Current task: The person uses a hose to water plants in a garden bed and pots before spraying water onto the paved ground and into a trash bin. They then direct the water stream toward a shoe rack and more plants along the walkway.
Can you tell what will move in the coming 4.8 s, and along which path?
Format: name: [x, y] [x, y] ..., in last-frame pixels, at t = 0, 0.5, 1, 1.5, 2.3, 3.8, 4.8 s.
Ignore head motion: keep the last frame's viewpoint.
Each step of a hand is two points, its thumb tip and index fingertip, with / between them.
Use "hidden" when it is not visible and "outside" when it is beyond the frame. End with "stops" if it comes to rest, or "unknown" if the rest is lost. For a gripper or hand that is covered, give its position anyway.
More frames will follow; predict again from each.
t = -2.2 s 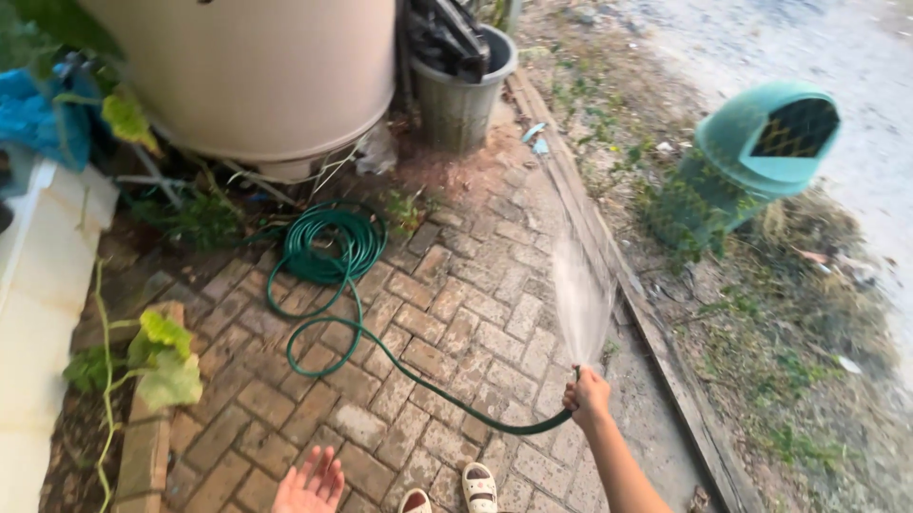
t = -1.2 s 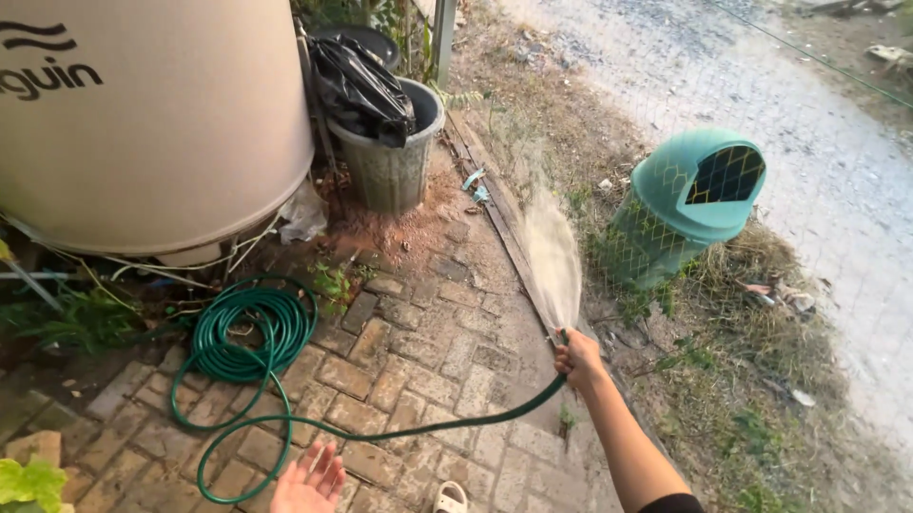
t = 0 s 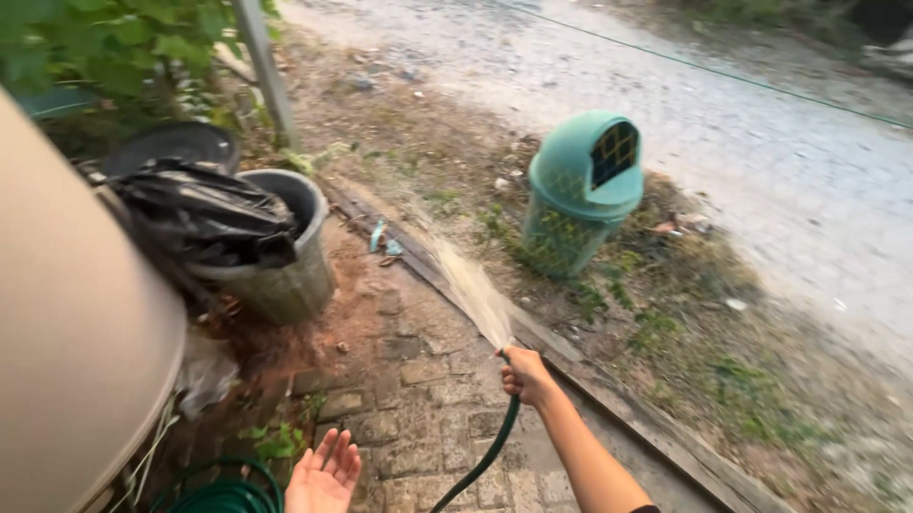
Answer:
green garden hose: [498, 445] [493, 421] [507, 448] outside outside outside outside
left hand: [313, 443]/[338, 428] [335, 395]/[357, 388] [350, 395]/[374, 390] [362, 415]/[385, 415] [417, 432]/[439, 433] [510, 485]/[533, 494] outside
right hand: [507, 352]/[499, 356] [500, 337]/[495, 341] [526, 368]/[518, 371] [549, 432]/[538, 433] [601, 511]/[591, 508] outside outside

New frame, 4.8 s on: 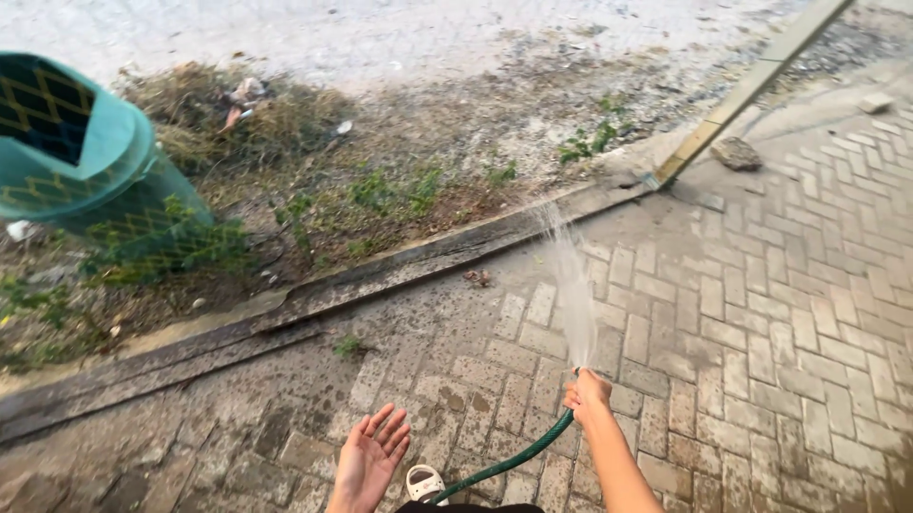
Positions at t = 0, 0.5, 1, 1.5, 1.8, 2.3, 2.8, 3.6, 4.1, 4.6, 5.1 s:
green garden hose: [539, 446] [576, 416] [551, 400] [484, 473] [442, 490] outside outside [470, 503] [500, 474] [515, 469] [491, 504]
left hand: [366, 416]/[392, 404] [425, 353]/[450, 351] [396, 350]/[421, 344] [302, 489]/[330, 467] outside outside outside outside [329, 457]/[356, 443] [355, 428]/[381, 420] [313, 484]/[341, 471]
right hand: [581, 371]/[575, 369] [638, 355]/[630, 354] [601, 333]/[597, 332] [496, 383]/[491, 386] [434, 401]/[435, 404] [349, 438]/[345, 440] [316, 465]/[311, 470] [483, 415]/[479, 417] [545, 395]/[536, 398] [570, 398]/[561, 397] [517, 416]/[509, 415]

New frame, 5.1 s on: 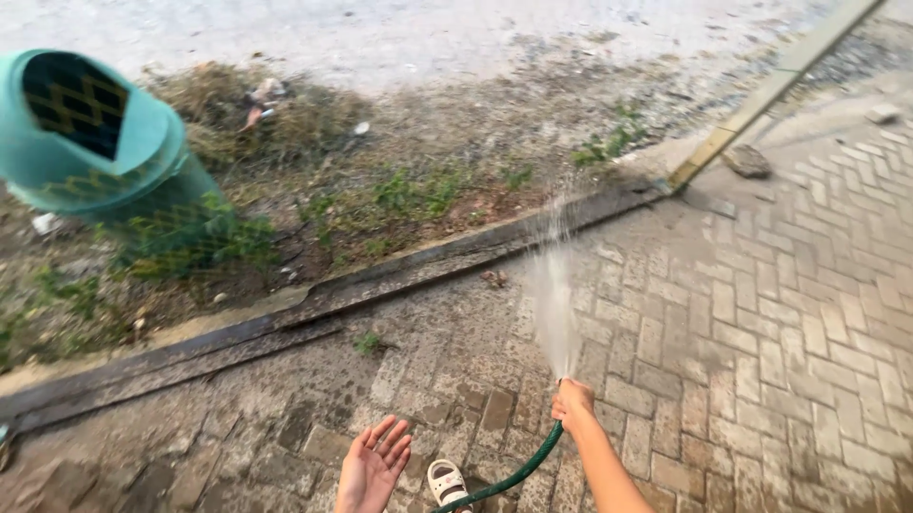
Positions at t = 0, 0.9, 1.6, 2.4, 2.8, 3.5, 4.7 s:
green garden hose: [534, 462] [394, 485] [286, 443] [252, 440] [256, 444] [321, 432] [377, 400]
left hand: [365, 429]/[391, 419] outside outside outside outside outside outside/[258, 491]
right hand: [564, 381]/[556, 379] [359, 415]/[355, 419] [210, 401]/[213, 410] [173, 402]/[175, 414] [176, 409]/[181, 419] [263, 387]/[264, 393] [326, 371]/[326, 381]

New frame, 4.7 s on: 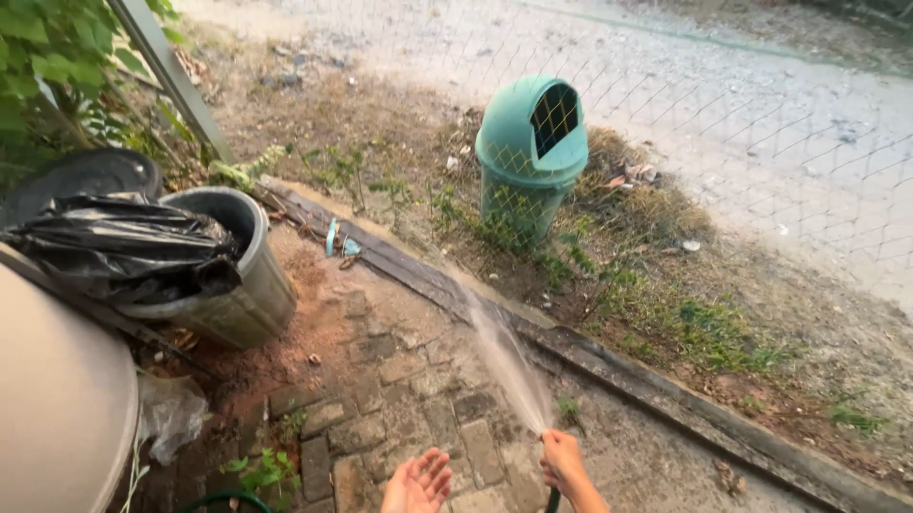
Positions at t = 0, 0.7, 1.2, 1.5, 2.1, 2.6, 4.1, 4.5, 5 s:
green garden hose: [552, 502] outside outside outside outside outside [479, 455] [457, 475] outside
left hand: [409, 451]/[433, 446] [491, 405]/[517, 409] [557, 462]/[584, 470] [584, 488]/[611, 497] [593, 498]/[619, 506] [570, 480]/[597, 482] outside outside outside
right hand: [543, 431]/[535, 437] [609, 481]/[605, 481] outside outside outside outside [422, 398]/[422, 409] [383, 472]/[387, 481] outside

